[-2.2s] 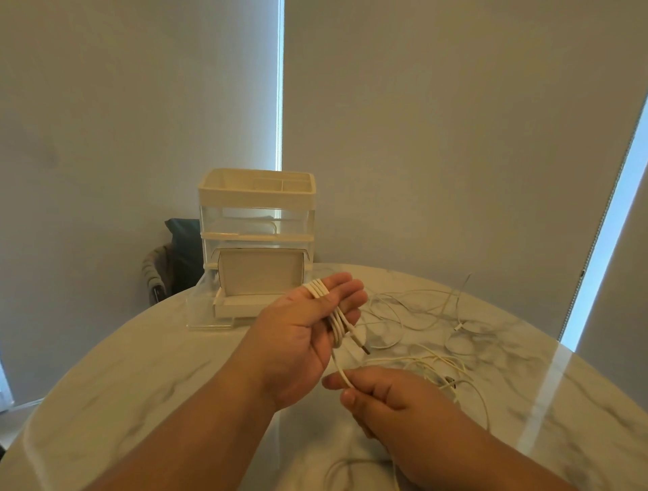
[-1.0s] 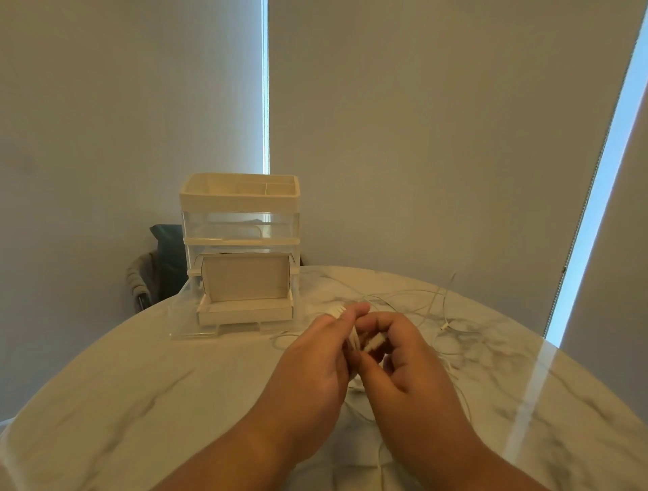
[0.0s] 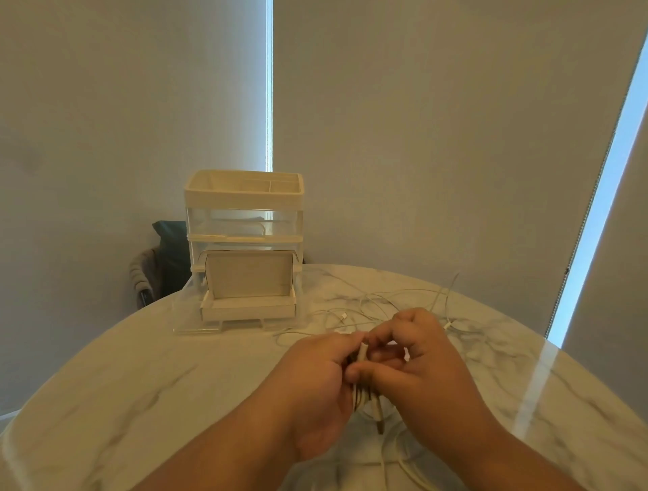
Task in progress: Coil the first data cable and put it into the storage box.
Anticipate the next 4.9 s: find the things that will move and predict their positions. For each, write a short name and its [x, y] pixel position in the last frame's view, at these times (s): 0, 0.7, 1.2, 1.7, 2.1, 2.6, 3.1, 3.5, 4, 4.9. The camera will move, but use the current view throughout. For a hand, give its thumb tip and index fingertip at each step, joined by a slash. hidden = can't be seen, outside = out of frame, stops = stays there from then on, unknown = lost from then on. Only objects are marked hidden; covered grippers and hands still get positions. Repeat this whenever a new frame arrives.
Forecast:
white USB data cable: [362, 385] [336, 412] [348, 357] [349, 335] [358, 335] [361, 346] [362, 366] [373, 367] [367, 361] [363, 359]
left hand: [364, 343]/[390, 351] [368, 320]/[400, 411] [350, 304]/[405, 336] [333, 298]/[373, 310] [363, 303]/[378, 306] [371, 330]/[400, 343] [348, 323]/[361, 329] [351, 322]/[363, 338] [346, 322]/[361, 338] [380, 354]/[379, 347]
right hand: [345, 379]/[358, 360] [340, 372]/[350, 370] [343, 363]/[339, 328] [353, 343]/[347, 352] [358, 340]/[363, 368] [363, 346]/[360, 364] [369, 342]/[368, 367] [389, 326]/[368, 320] [353, 346]/[348, 347] [374, 343]/[371, 339]

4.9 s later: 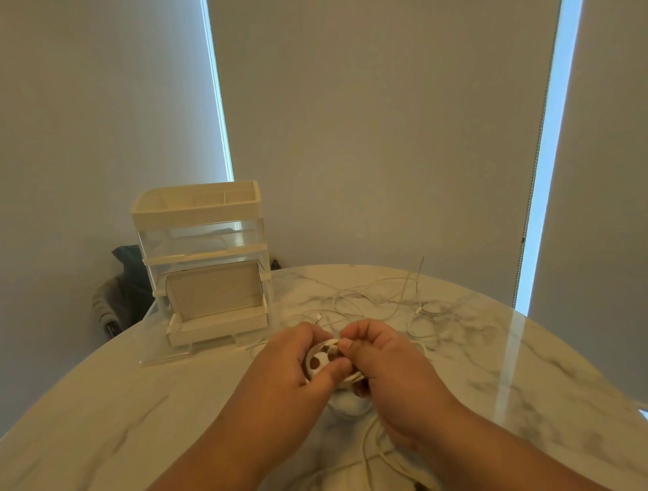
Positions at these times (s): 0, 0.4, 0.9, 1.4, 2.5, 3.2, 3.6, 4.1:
white USB data cable: [330, 361] [332, 369] [329, 368] [326, 348] [331, 348] [338, 358] stops
left hand: [345, 354]/[342, 348] [328, 342]/[334, 338] [323, 343]/[324, 354] [309, 325]/[309, 335] [313, 326]/[311, 335] [324, 342]/[321, 354] [329, 341]/[323, 356] [327, 333]/[326, 346]
right hand: [340, 343]/[337, 340] [334, 341]/[320, 342] [332, 345]/[318, 350] [331, 351]/[327, 349] [351, 326]/[327, 330] [357, 347]/[367, 333] [364, 324]/[388, 318] [348, 325]/[352, 314]

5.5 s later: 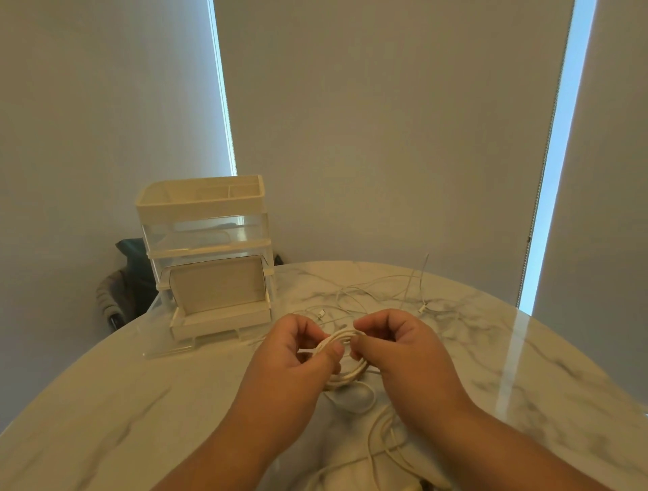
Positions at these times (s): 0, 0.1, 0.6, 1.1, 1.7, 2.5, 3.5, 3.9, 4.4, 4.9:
white USB data cable: [344, 358] [345, 361] [340, 359] [334, 333] [327, 346] [324, 359] [231, 288] [240, 296] [241, 310] [244, 304]
left hand: [342, 346]/[331, 340] [345, 346]/[331, 337] [326, 341]/[324, 342] [328, 338]/[328, 333] [305, 330]/[327, 330] [326, 358]/[321, 334] [234, 303]/[231, 278] [232, 304]/[233, 294] [238, 304]/[233, 307] [223, 294]/[228, 293]
right hand: [355, 338]/[355, 326] [353, 340]/[353, 329] [348, 341]/[344, 327] [353, 314]/[344, 322] [338, 349]/[336, 320] [341, 368]/[333, 338] [240, 289]/[244, 286] [249, 289]/[249, 288] [243, 294]/[256, 317] [247, 279]/[253, 299]

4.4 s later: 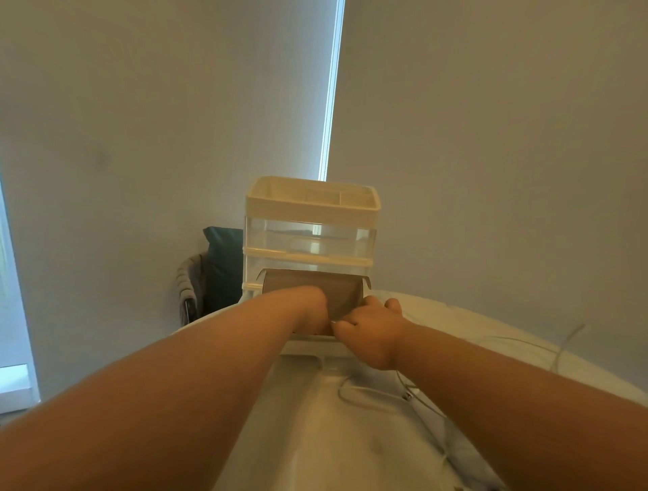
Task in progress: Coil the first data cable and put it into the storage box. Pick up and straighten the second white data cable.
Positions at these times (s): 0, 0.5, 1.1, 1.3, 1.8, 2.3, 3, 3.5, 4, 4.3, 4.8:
white USB data cable: [326, 335] [331, 328] [342, 334] stops
off-white USB data cable: outside outside outside outside outside outside outside outside [610, 466] [578, 446] [623, 464]
left hand: [325, 327]/[317, 328] [311, 311]/[314, 311] [321, 310]/[332, 302] [358, 309]/[365, 303] [439, 422]/[448, 420] outside [464, 455]/outside [395, 373]/[402, 371] [466, 408]/[459, 376] [513, 482]/[495, 431] [482, 395]/[490, 418]
right hand: [337, 320]/[344, 350] [347, 303]/[345, 327] [391, 301]/[376, 318] [407, 310]/[398, 337] [622, 450]/[596, 441] outside outside outside/[549, 419] [575, 449]/[574, 410] [582, 445]/[586, 411] [640, 437]/[579, 367]

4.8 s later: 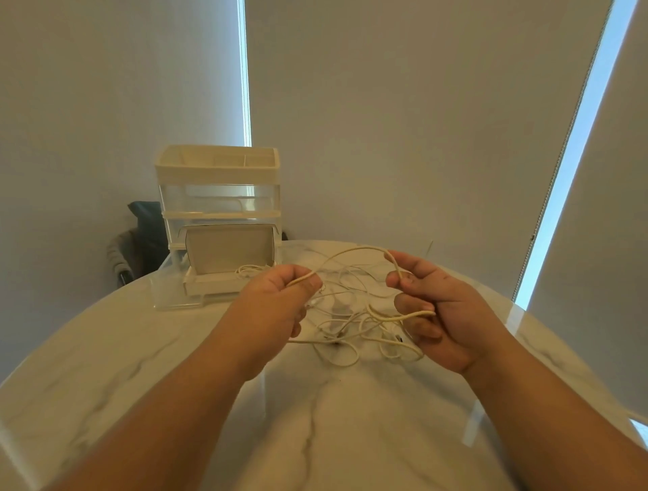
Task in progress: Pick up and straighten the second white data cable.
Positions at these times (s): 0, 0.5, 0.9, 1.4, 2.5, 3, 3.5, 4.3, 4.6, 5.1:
off-white USB data cable: [390, 299] [394, 306] [383, 309] [354, 323] [362, 302] [370, 307] [388, 322] [394, 312] [351, 299] [348, 314]
left hand: [317, 277]/[322, 289] [334, 314]/[330, 316] [308, 280]/[304, 306] [267, 233]/[280, 253] [353, 320]/[353, 330] [358, 327]/[364, 313] [335, 318]/[342, 314] [309, 282]/[323, 293] [330, 313]/[344, 323] [350, 328]/[371, 326]
right hand: [399, 283]/[382, 255] [407, 287]/[384, 259] [391, 290]/[379, 270] [370, 362]/[358, 360] [362, 307]/[339, 294] [371, 310]/[353, 294] [365, 302]/[379, 308] [400, 297]/[404, 319] [368, 301]/[354, 295] [359, 299]/[359, 300]

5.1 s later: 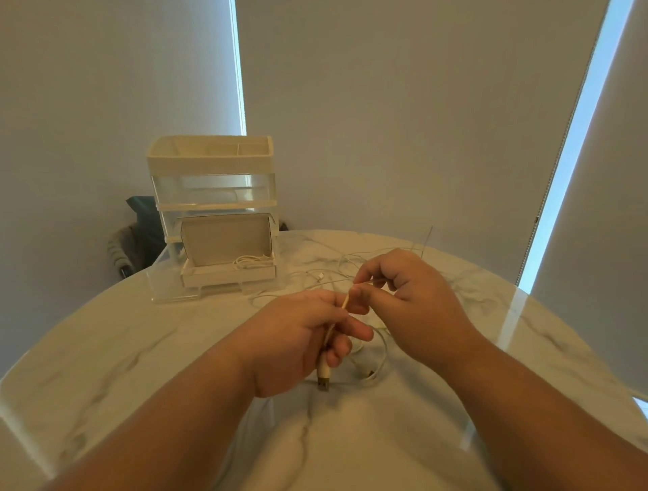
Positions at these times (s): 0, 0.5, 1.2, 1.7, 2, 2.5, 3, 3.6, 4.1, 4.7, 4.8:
off-white USB data cable: [346, 302] [347, 304] [361, 298] [385, 284] [384, 300] [360, 338] [348, 318] [368, 288] [371, 286] [399, 237] [403, 236]
left hand: [346, 315]/[368, 313] [354, 341]/[374, 329] [268, 226]/[265, 239] [287, 251]/[290, 255] [326, 269]/[326, 300] [324, 278]/[322, 314] [235, 231]/[237, 253] [247, 243]/[251, 263] [252, 246]/[258, 265] [293, 259]/[296, 288] [302, 265]/[303, 295]
right hand: [355, 285]/[354, 287] [351, 289]/[358, 289] [360, 284]/[350, 304] [413, 263]/[405, 277] [392, 266]/[381, 279] [397, 252]/[321, 316] [342, 359]/[325, 343] [371, 288]/[391, 292] [374, 298]/[377, 328] [432, 233]/[410, 226] [448, 226]/[423, 226]

